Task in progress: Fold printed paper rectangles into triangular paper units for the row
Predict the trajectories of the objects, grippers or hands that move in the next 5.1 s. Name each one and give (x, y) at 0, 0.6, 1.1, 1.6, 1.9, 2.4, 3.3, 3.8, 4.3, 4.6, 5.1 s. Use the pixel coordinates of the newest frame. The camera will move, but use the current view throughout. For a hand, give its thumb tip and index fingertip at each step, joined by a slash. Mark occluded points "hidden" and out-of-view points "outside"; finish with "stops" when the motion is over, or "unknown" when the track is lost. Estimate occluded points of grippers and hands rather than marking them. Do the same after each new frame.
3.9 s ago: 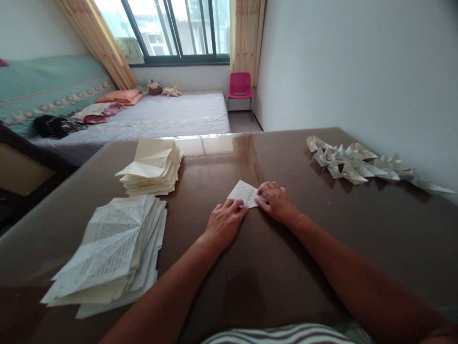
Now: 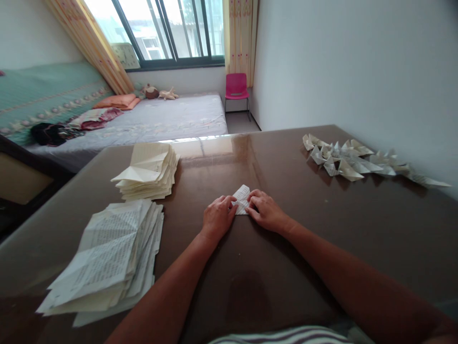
folded white printed paper: (242, 201) (242, 199) (241, 200) (239, 200) (238, 201) (239, 200) (236, 202) (235, 210) (240, 211) stops
left hand: (236, 205)/(236, 202) (242, 218)/(247, 211) (243, 222)/(248, 212) (245, 223)/(253, 212) (243, 224)/(253, 212) (241, 222)/(251, 212) (247, 223)/(254, 211) (226, 203)/(232, 197) (231, 212)/(237, 206) (239, 224)/(241, 214) (233, 223)/(238, 218)
right hand: (247, 209)/(251, 212) (251, 206)/(250, 208) (257, 208)/(247, 209) (258, 204)/(244, 201) (260, 205)/(244, 199) (252, 214)/(244, 202) (250, 204)/(242, 197) (247, 205)/(245, 204) (247, 214)/(243, 209) (250, 220)/(245, 212) (254, 218)/(245, 211)

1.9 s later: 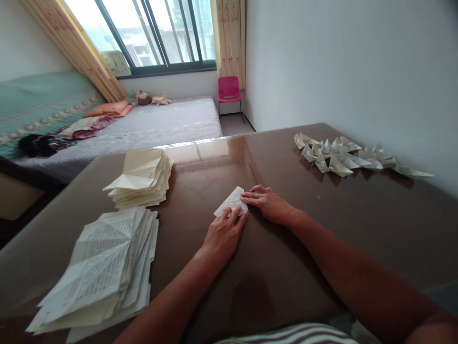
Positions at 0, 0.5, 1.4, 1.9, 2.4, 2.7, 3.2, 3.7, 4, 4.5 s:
folded white printed paper: (233, 203) (234, 202) (230, 204) (230, 212) (235, 213) stops
left hand: (239, 225)/(248, 213) (237, 224)/(247, 213) (242, 224)/(248, 211) (221, 205)/(227, 200) (226, 214)/(232, 207) (234, 225)/(237, 216) (229, 225)/(234, 220) (232, 227)/(233, 224) stops
right hand: (255, 205)/(239, 201) (248, 215)/(239, 204) (244, 205)/(237, 199) (242, 206)/(240, 205) (242, 215)/(238, 211) (245, 221)/(240, 214) (250, 219)/(241, 213) (255, 218)/(251, 221) stops

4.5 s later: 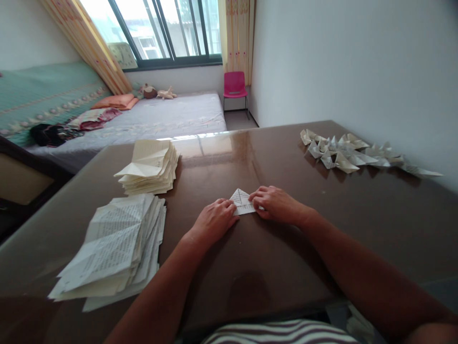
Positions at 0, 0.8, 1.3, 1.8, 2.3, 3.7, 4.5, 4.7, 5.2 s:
left hand: (239, 218)/(236, 213) (240, 218)/(236, 213) (241, 218)/(237, 212) (235, 209)/(238, 209) (230, 202)/(226, 208) (238, 213)/(243, 202) (238, 216)/(243, 204) (238, 217)/(242, 204) (232, 217)/(232, 213)
right hand: (258, 209)/(257, 211) (260, 210)/(258, 210) (259, 207)/(256, 206) (253, 207)/(246, 202) (250, 198)/(253, 199) (251, 200)/(251, 198) (254, 213)/(246, 204) (256, 212)/(248, 203) (261, 208)/(257, 204)

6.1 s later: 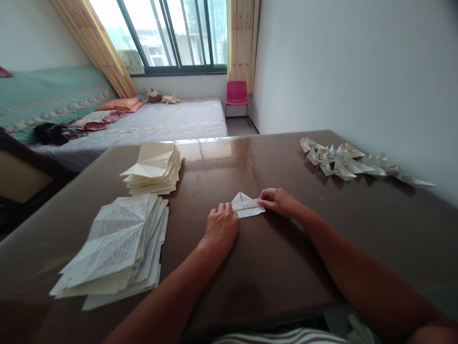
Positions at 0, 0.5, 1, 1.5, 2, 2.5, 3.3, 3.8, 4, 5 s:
folded white printed paper: (245, 205) (244, 204) (235, 201) (248, 197) (250, 205) stops
left hand: (231, 216)/(232, 216) (248, 211)/(249, 206) (247, 210)/(250, 206) (238, 198)/(235, 198) (246, 218)/(246, 206) (244, 218)/(244, 217) (254, 221)/(265, 212) stops
right hand: (260, 202)/(262, 203) (253, 201)/(256, 206) (250, 201)/(254, 208) (255, 191)/(253, 180) (254, 198)/(250, 186) (261, 190)/(254, 186) (267, 208)/(268, 206) (265, 210)/(265, 209) (267, 206)/(264, 207) (262, 206)/(264, 204)

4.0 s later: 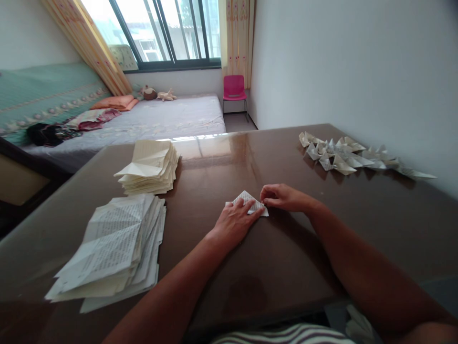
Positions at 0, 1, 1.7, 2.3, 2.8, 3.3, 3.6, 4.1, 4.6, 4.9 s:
left hand: (253, 219)/(264, 210) (254, 217)/(263, 207) (229, 200)/(231, 200) (231, 209)/(225, 202) (231, 209)/(227, 205) (231, 209)/(229, 206) (232, 209)/(232, 201) (230, 206)/(228, 203) (229, 207)/(228, 206) (232, 209)/(230, 211)
right hand: (265, 203)/(263, 203) (260, 203)/(263, 201) (258, 205)/(254, 209) stops

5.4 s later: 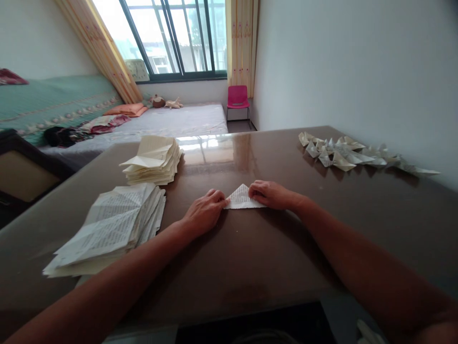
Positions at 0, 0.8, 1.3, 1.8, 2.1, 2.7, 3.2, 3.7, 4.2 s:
left hand: (223, 207)/(233, 203) (233, 211)/(235, 205) (234, 207)/(234, 205) (231, 197)/(230, 202) (231, 198)/(230, 202) (231, 195)/(228, 202) (231, 195)/(225, 200) (231, 196)/(225, 200) (235, 203)/(249, 195)
right hand: (255, 198)/(252, 199) (256, 210)/(247, 198) (255, 199)/(253, 202) (263, 197)/(256, 195) (264, 195)/(256, 195) (259, 192)/(258, 195) stops

